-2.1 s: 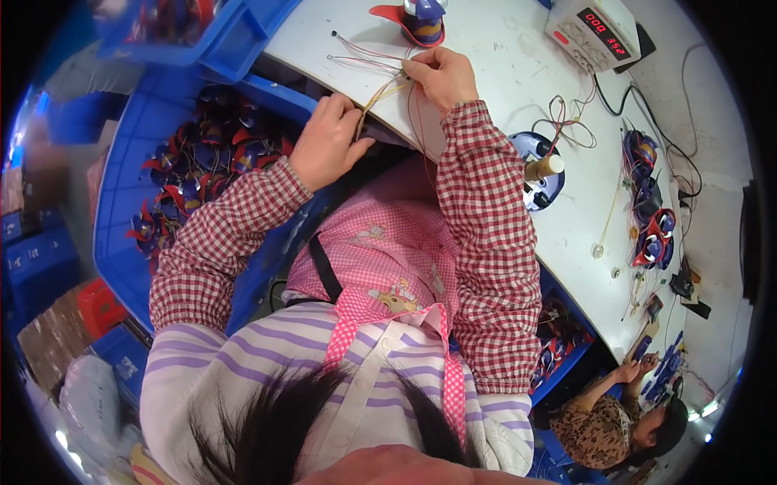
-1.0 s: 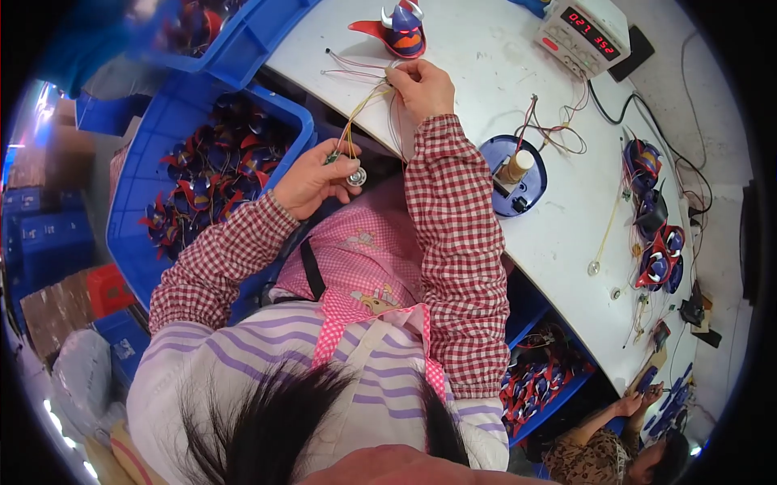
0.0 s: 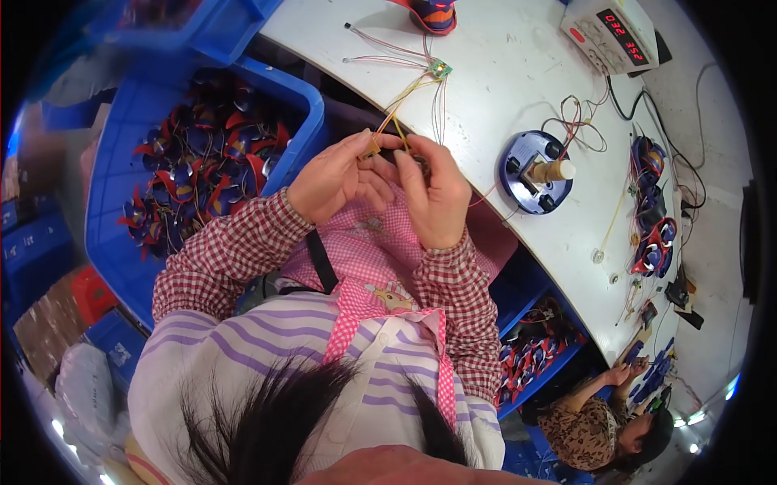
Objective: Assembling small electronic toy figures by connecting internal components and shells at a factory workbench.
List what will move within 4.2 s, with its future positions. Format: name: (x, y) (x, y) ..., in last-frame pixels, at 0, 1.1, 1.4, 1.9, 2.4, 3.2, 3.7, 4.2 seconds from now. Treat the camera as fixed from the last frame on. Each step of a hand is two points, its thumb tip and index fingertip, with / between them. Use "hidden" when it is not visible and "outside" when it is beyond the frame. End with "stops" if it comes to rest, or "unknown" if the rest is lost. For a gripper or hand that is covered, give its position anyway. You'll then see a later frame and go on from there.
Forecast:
purple horned toy head with red collar: (432, 12) (432, 12) (432, 12) (432, 12) (432, 12) (432, 12) (432, 12) (447, 3)
green circuit board with wires and speaker: (438, 70) (430, 73) (426, 71) (423, 70) (413, 67) stops
wired test probe with tan handle: (548, 172) (548, 172) (548, 172) (548, 172) (548, 172) (571, 180) (603, 197) (599, 196)
left hand: (371, 140)/(399, 145) (371, 154)/(374, 147) (370, 152)/(373, 145) (367, 148)/(370, 141) (375, 150)/(367, 114) (522, 194)/(537, 123) (411, 41)/outside (452, 25)/outside
right hand: (403, 162)/(413, 136) (382, 171)/(385, 164) (382, 170)/(384, 162) (378, 166)/(382, 158) (399, 207)/(421, 179) (574, 171)/(579, 166) (608, 180)/(632, 182) (409, 64)/(428, 56)

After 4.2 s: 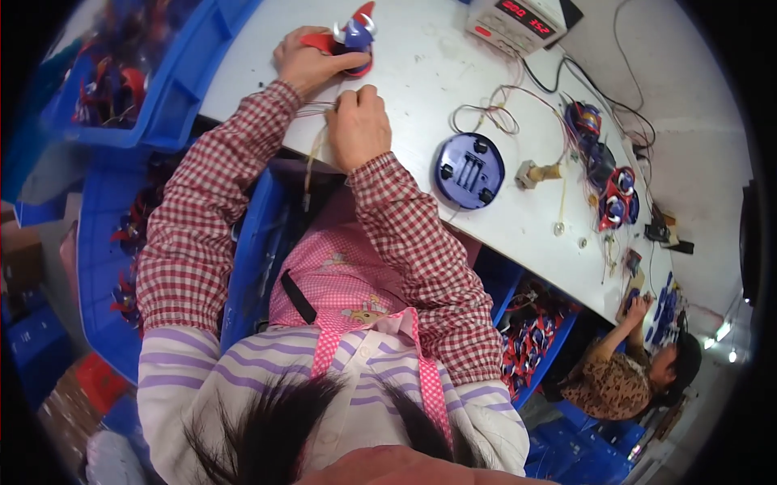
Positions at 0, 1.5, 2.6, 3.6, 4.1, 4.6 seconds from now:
purple horned toy head with red collar: (352, 45) (108, 266) hidden hidden hidden hidden
purple horned toy head with red collar: (584, 120) (584, 120) (584, 120) (578, 123) (643, 84) (564, 55)
round purple toy base: hidden hidden hidden (591, 136) (665, 116) (702, 229)
tan circuit boards with wires and speaker: hidden hidden (571, 151) (571, 151) (628, 130) (525, 110)
left hand: (364, 62)/(329, 37) (119, 270)/(111, 253) (273, 204)/(275, 184) (585, 132)/(573, 99) (647, 112)/(642, 62) unknown
right hand: (334, 110)/(349, 97) (318, 244)/(315, 220) (561, 198)/(559, 191) (581, 130)/(581, 132) (674, 132)/(671, 131) (724, 203)/(721, 187)

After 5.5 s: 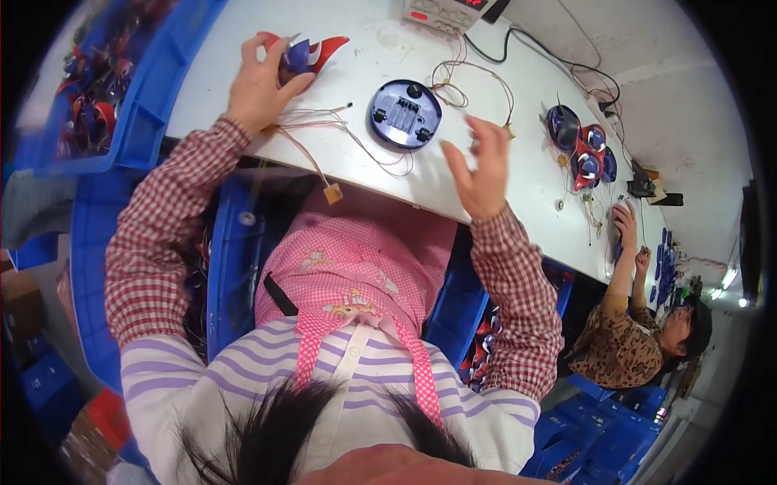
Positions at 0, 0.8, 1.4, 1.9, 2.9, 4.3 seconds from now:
wired test probe with tan handle: (506, 132) (435, 115) (427, 114) (424, 120) stops
purple horned toy head with red collar: (299, 57) (297, 78) stops
left hand: (312, 75)/(288, 45) (390, 99)/(385, 94) (393, 98)/(392, 89) (320, 213)/(321, 204) (267, 128)/(254, 120) (277, 126)/(272, 116)
right hand: (445, 140)/(469, 113) (428, 118)/(439, 107) (414, 121)/(425, 110) (362, 220)/(362, 196) (340, 197)/(333, 186) (349, 193)/(341, 183)

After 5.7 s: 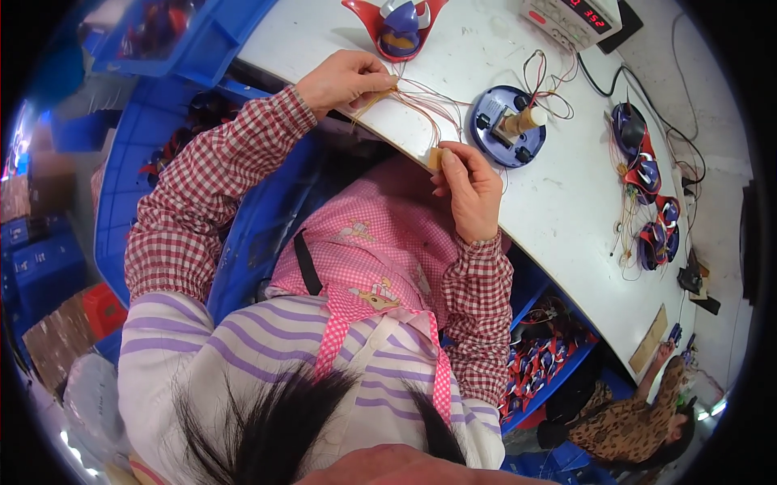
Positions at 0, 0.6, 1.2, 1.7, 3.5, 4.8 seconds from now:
tan circuit boards with wires and speaker: (388, 89) (379, 89) (344, 97) (338, 97) (359, 97) (381, 94)
left hand: (394, 78)/(387, 84) (389, 81)/(379, 69) (415, 141)/(413, 155) (414, 150)/(411, 163) (358, 90)/(351, 91) (385, 82)/(382, 78)
right hand: (448, 155)/(439, 145) (451, 154)/(446, 140) (435, 161)/(436, 148) (430, 164)/(430, 152) (435, 145)/(433, 136) (437, 147)/(435, 138)

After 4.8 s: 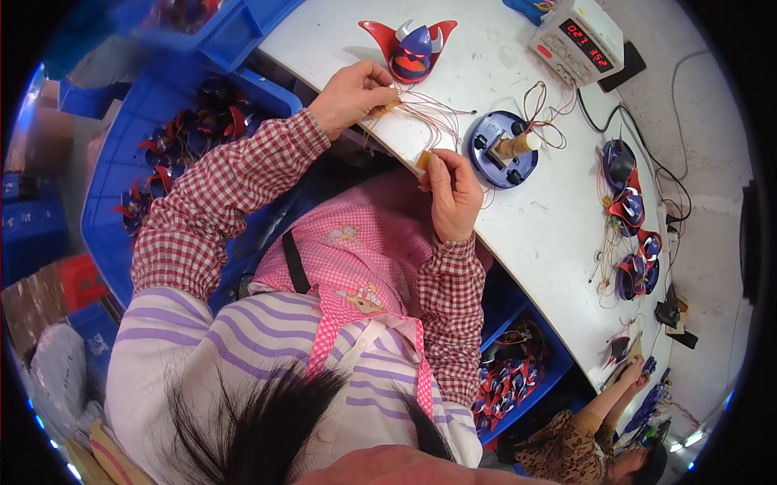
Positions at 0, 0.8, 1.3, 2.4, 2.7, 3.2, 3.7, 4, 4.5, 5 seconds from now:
purple horned toy head with red collar: (412, 52) (360, 84) (408, 73) stops
tan circuit boards with wires and speaker: (388, 104) (355, 150) (358, 128) (330, 103) (331, 112) (333, 107) (332, 112) (333, 117) (347, 129) (349, 126)
left hand: (395, 93)/(392, 89) (350, 107)/(345, 99) (380, 64)/(382, 84) (362, 196)/(369, 193) (397, 178)/(401, 180) (399, 173)/(398, 177) (398, 178)/(397, 186) (427, 149)/(429, 153) (448, 148)/(446, 146) (489, 179)/(504, 107)
right hand: (434, 160)/(434, 152) (439, 155)/(436, 147) (444, 144)/(438, 138) (432, 157)/(428, 149) (423, 174)/(421, 166) (418, 195)/(425, 182) (410, 194)/(412, 187) (473, 180)/(504, 167) (508, 130)/(519, 138) (508, 136)/(518, 142)

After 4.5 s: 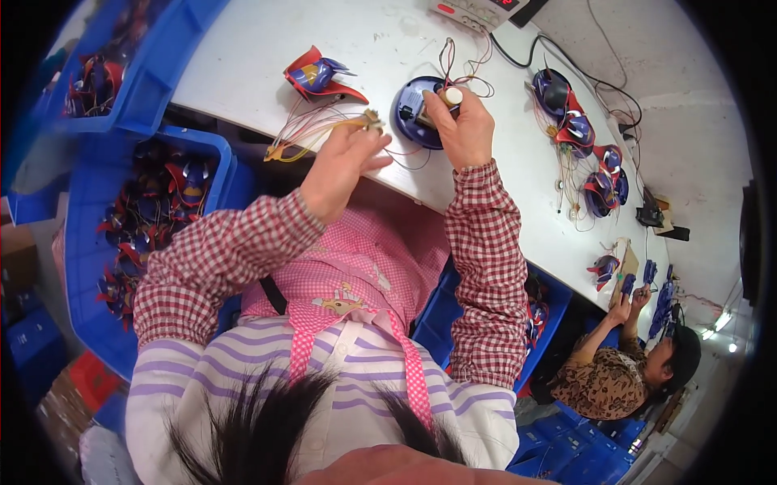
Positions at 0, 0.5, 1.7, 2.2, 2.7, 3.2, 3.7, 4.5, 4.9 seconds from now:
wired test probe with tan handle: (442, 103) (443, 102) (502, 117) stops
purple horned toy head with red collar: (318, 76) (318, 76) (324, 79) (369, 52) (439, 98) (74, 235) (147, 247) hidden hidden
round purple toy base: (424, 113) (424, 113) (424, 113) (428, 117) (436, 135) (110, 238) hidden hidden hidden
tan circuit boards with wires and speaker: (274, 152) (274, 149) (279, 149) (447, 92) hidden hidden hidden hidden hidden
left hand: (373, 136)/(373, 134) (425, 151)/(416, 79) (335, 75)/(306, 56) (370, 65)/(367, 36) (434, 146)/(433, 109) (79, 245)/(72, 228) (151, 249)/(147, 239) (272, 145)/(274, 120) (546, 111)/(564, 76)
right hand: (428, 98)/(441, 102) (430, 104)/(442, 105) (292, 173)/(278, 142) (446, 100)/(453, 89) (466, 119)/(476, 98) (284, 156)/(279, 138) (316, 193)/(317, 184) (557, 163)/(558, 154) (568, 86)/(576, 84)

